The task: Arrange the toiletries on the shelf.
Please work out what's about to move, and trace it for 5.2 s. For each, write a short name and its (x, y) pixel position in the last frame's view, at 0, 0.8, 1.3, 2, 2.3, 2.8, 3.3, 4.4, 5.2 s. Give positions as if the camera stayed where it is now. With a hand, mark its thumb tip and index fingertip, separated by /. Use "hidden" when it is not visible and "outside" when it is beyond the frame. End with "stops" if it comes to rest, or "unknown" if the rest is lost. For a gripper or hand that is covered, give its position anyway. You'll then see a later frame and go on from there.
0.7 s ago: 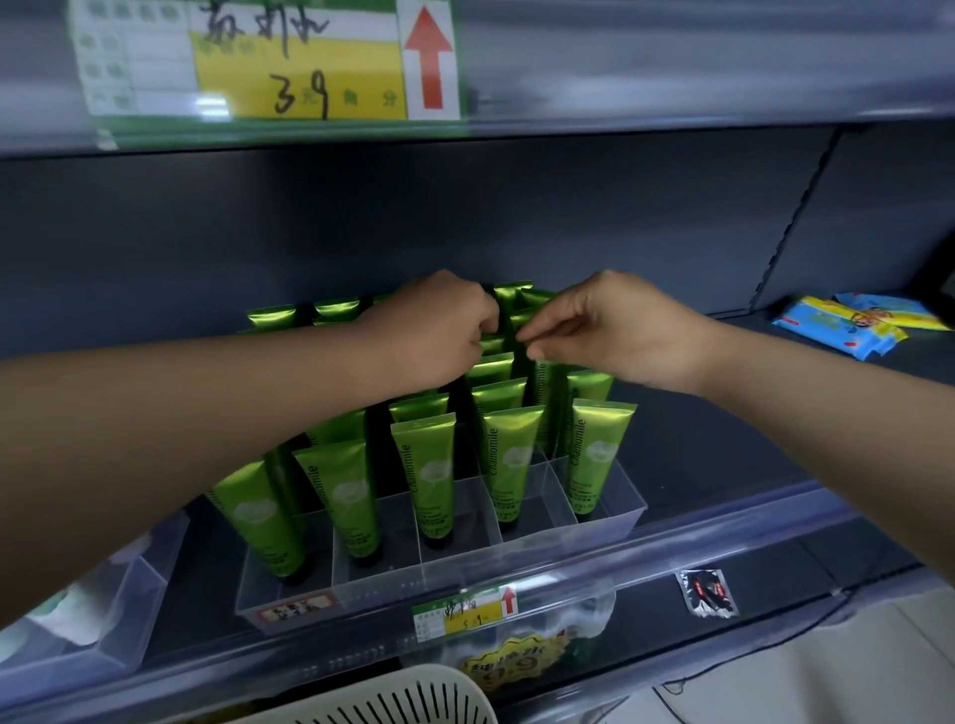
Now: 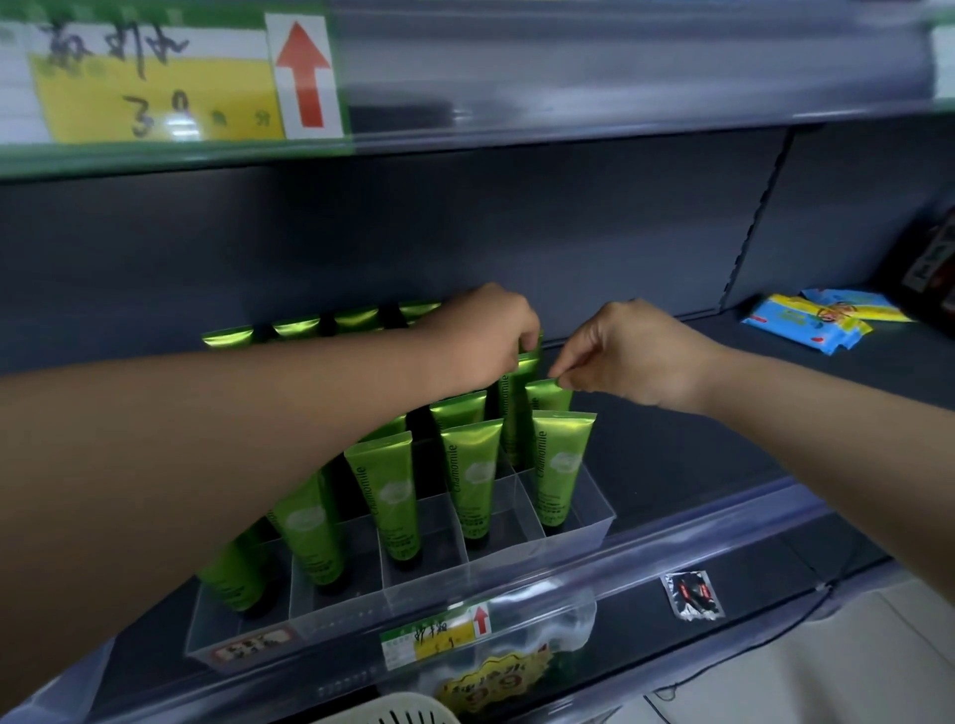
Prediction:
green hand cream tube: (545, 409) (523, 419) stops
green hand cream tube: (516, 397) (520, 371) (511, 383) (511, 383) (511, 383) (511, 383) (511, 383) (511, 383) hidden
green hand cream tube: hidden hidden (519, 345) (504, 349) (497, 351) (502, 348) (502, 348) (502, 348) hidden
green hand cream tube: hidden hidden (512, 312) (512, 312) (512, 312) (512, 312) (497, 310) (484, 311) hidden
left hand: (511, 357)/(532, 343) (505, 354)/(522, 353) (477, 303)/(495, 294) (482, 318)/(504, 304) (484, 321)/(503, 306) (483, 272)/(488, 278) (463, 288)/(481, 289) (464, 285)/(475, 285) (570, 414)/(572, 395)
right hand: (559, 381)/(548, 378) (535, 384)/(522, 379) (561, 320)/(537, 309) (521, 343)/(513, 338) (512, 341)/(502, 333) (516, 290)/(517, 289) (512, 307)/(505, 306) (506, 310)/(497, 301) (590, 425)/(561, 412)

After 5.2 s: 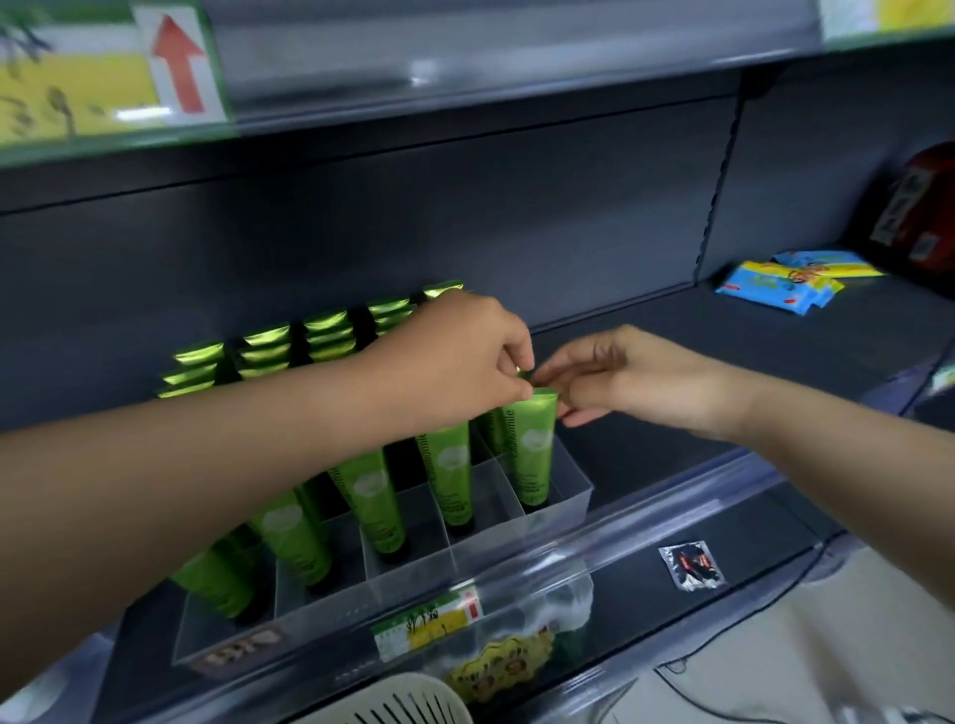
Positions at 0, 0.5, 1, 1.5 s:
green hand cream tube: (531, 445) (519, 439) (516, 435) (511, 447)
left hand: (532, 389)/(533, 370) (493, 385)/(514, 385) (489, 383)/(510, 379) (443, 397)/(461, 342)
right hand: (555, 399)/(525, 389) (525, 419)/(544, 420) (516, 414)/(541, 415) (482, 388)/(496, 341)

